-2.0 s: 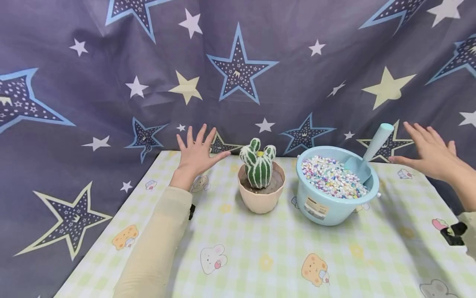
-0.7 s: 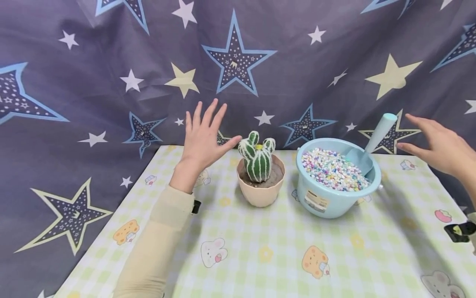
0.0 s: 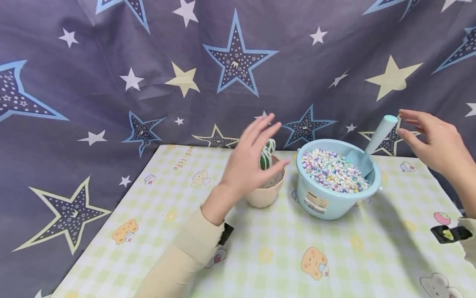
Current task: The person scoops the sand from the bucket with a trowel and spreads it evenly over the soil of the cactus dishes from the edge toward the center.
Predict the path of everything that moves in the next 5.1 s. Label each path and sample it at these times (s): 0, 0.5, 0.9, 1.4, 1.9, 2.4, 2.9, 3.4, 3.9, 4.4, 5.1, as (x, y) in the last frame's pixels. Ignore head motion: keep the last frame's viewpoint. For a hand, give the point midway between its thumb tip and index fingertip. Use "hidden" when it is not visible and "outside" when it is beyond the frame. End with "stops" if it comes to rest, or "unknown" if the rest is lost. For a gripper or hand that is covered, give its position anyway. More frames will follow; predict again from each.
light blue plastic trowel: (372, 147) (372, 147) (372, 146) (372, 145) (372, 146) (380, 143) (393, 142) (393, 149) (382, 153) (372, 158) (364, 159)
left hand: (277, 142) (307, 163) (311, 164) (308, 166) stops
right hand: (390, 118) (386, 115) (383, 120) (377, 123) (376, 122) (391, 117) (419, 115) (419, 123) (405, 130) (389, 139) (384, 145)

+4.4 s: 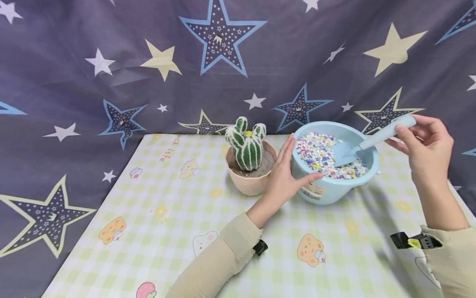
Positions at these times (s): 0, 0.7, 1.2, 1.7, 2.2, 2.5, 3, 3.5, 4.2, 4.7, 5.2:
light blue plastic trowel: (370, 142) (362, 143) (360, 143) (360, 148) (360, 153) stops
right hand: (391, 121) (384, 128) (382, 128) (383, 137) (382, 139) (383, 140) stops

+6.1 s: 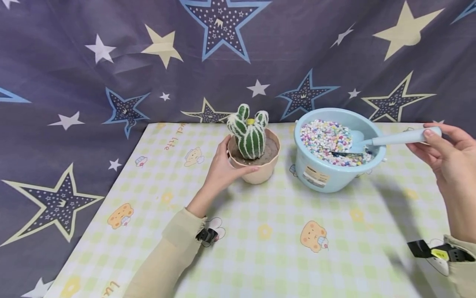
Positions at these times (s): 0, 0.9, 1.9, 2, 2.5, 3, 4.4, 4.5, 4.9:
light blue plastic trowel: (379, 142) (383, 137) (358, 134) (355, 133) (333, 128) (312, 130) (301, 134) stops
cactus in a peach pot: (253, 150) (243, 153) stops
left hand: (237, 149) (226, 152) unknown
right hand: (415, 128) (420, 128) (391, 124) (386, 123) (363, 117) (338, 117) (323, 113) (321, 113) (317, 111)

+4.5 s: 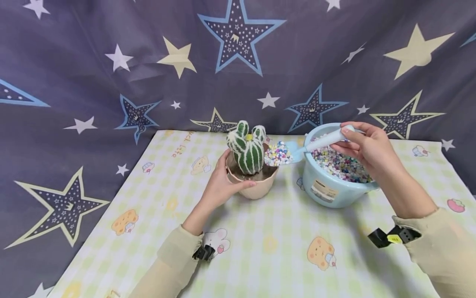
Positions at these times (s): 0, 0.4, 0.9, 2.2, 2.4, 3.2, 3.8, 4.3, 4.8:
light blue plastic trowel: (310, 147) (308, 146) (306, 146) (303, 146) (304, 146) (300, 146) (298, 146) (294, 147) (292, 148)
right hand: (332, 127) (328, 125) (325, 124) (320, 124) (320, 124) (315, 123) (311, 123) (306, 123) (302, 124)

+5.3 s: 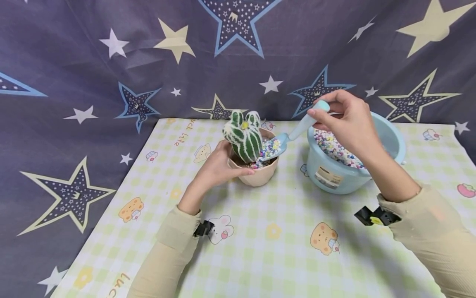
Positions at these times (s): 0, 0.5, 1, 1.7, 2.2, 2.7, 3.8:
light blue plastic trowel: (294, 134) (296, 132) (299, 131) (307, 125) (328, 118) (353, 116) (388, 119)
right hand: (305, 110) (306, 108) (310, 106) (318, 100) (350, 92) (384, 90) (429, 93)

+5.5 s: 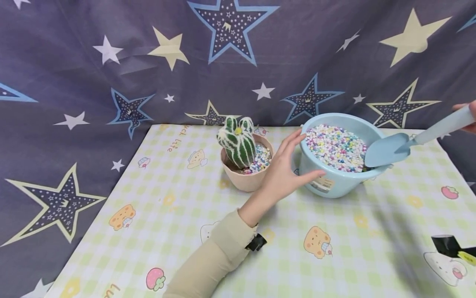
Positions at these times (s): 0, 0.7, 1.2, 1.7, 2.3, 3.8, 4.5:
light blue plastic trowel: hidden hidden (411, 140) (407, 144) (399, 148) (382, 158) (374, 157)

